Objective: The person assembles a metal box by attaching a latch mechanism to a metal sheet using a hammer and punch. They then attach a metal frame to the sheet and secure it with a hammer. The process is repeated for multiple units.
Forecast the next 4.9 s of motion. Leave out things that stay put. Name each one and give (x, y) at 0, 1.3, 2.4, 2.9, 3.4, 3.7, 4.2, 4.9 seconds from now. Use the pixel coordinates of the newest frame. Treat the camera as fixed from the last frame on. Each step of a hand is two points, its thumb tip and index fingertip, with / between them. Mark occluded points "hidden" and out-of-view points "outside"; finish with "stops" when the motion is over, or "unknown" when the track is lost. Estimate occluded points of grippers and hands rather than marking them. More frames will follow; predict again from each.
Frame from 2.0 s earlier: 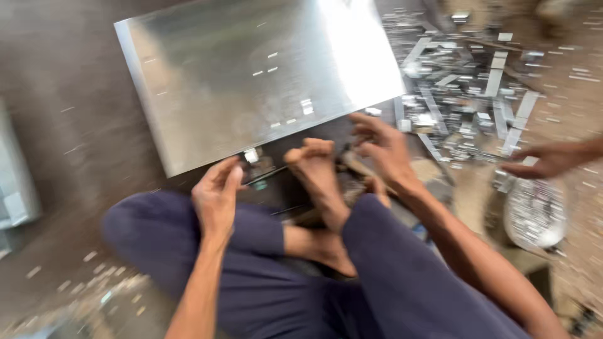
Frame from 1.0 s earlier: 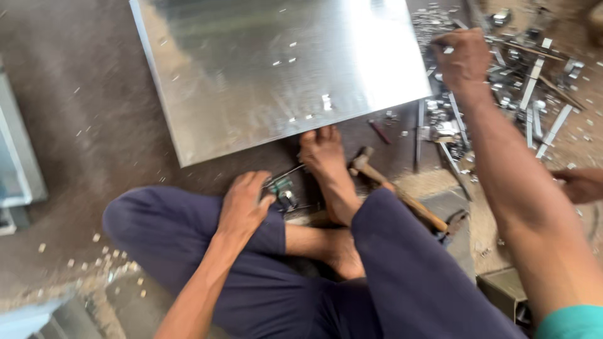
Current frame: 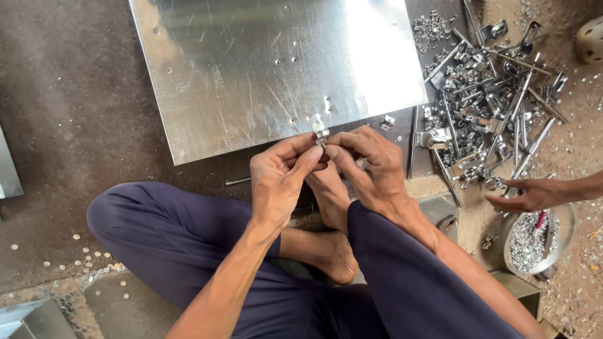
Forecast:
shallow sheet-metal tray: (278, 55) (278, 55) (273, 39) outside (274, 41) (255, 41) (249, 2) (230, 40)
small metal latch bracket: (319, 130) (315, 121) (300, 110) hidden hidden hidden hidden hidden
iron anvil block: hidden hidden hidden (234, 131) (266, 117) (281, 110) (302, 101) hidden
left hand: (317, 153)/(317, 137) (305, 115)/(304, 111) (211, 140)/(204, 131) (315, 171)/(368, 188) (227, 138)/(226, 142) (287, 116)/(287, 119) (267, 61)/(267, 65) (271, 125)/(269, 130)
right hand: (330, 151)/(330, 142) (325, 118)/(326, 111) (298, 129)/(295, 109) (402, 124)/(451, 117) (306, 111)/(316, 119) (308, 102)/(306, 116) (293, 130)/(309, 84) (355, 100)/(358, 95)

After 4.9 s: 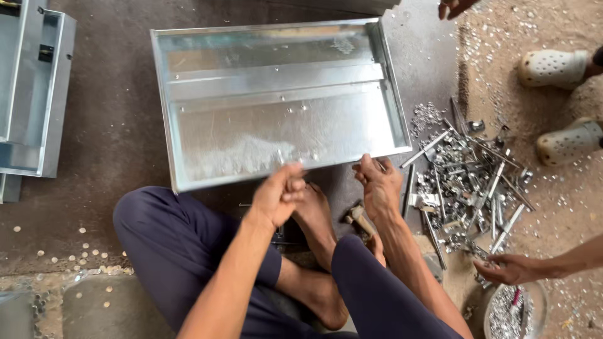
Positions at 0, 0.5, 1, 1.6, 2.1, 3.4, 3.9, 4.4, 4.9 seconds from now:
shallow sheet-metal tray: (281, 104) (278, 100) (279, 110) (284, 114) (282, 106) (321, 95) (315, 89) (348, 81) (348, 81)
wooden-handled hammer: (366, 226) (366, 226) (379, 228) (373, 176) (349, 179) (368, 170) (502, 253) (409, 230) (384, 219)
small metal latch bracket: (395, 182) (395, 182) (395, 182) (395, 182) (395, 182) (395, 182) (395, 182) (395, 182) (344, 133)
left hand: (298, 168)/(294, 173) (304, 167)/(303, 165) (298, 165)/(286, 153) (303, 167)/(286, 152) (302, 163)/(287, 153) (316, 160)/(299, 142) (311, 159)/(299, 146) (402, 195)/(399, 186) (359, 137)/(357, 132)
right hand: (366, 162)/(368, 159) (370, 160)/(370, 159) (290, 207)/(288, 201) (364, 202)/(365, 213) (372, 204)/(375, 216) (381, 207)/(383, 220) (373, 212)/(375, 226) (411, 250)/(419, 248) (446, 149)/(448, 150)

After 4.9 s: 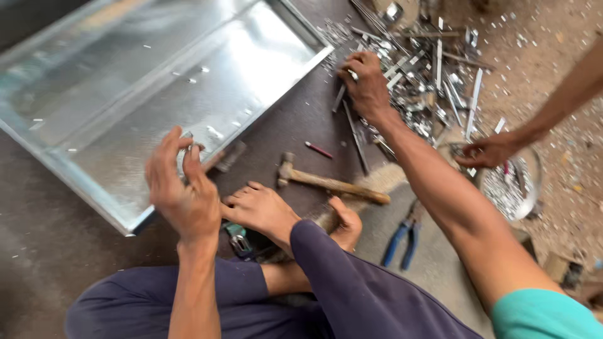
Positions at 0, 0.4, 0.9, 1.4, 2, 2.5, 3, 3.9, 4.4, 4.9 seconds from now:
shallow sheet-metal tray: (160, 89) (160, 89) (160, 89) (160, 89) (160, 89) (160, 89) (97, 37) (101, 8) (97, 42) (146, 124)
small metal latch bracket: hidden hidden hidden hidden hidden hidden (104, 21) outside (88, 44) hidden
small metal latch bracket: (188, 143) (277, 157) (279, 148) (285, 168) (280, 173) (264, 166) (172, 88) (76, 16) (85, 63) hidden
left hand: (197, 145)/(194, 139) (275, 165)/(270, 159) (270, 166)/(274, 158) (265, 173)/(270, 167) (257, 183)/(264, 178) (210, 174)/(201, 162) (51, 58)/(33, 32) (36, 34)/outside (60, 89)/outside (139, 163)/(116, 149)
right hand: (340, 69)/(344, 68) (335, 73)/(336, 73) (280, 170)/(279, 159) (278, 168)/(275, 163) (267, 177)/(265, 171) (254, 170)/(251, 164) (156, 112)/(157, 98) (86, 46)/(99, 16) (69, 84)/(89, 59) (155, 133)/(162, 144)

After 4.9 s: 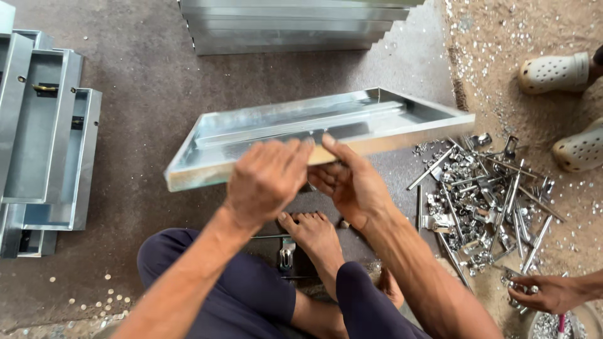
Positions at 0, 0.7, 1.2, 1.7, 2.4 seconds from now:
shallow sheet-metal tray: (320, 135) (318, 117) (320, 107) (308, 137) (320, 145)
left hand: (306, 156)/(308, 140) (297, 157)/(296, 158) (296, 138)/(297, 141) (315, 208)/(312, 201) (315, 212)/(309, 202)
right hand: (331, 141)/(320, 151) (333, 153)/(334, 158) (307, 190)/(333, 160) (368, 194)/(373, 191) (386, 261)/(385, 259)

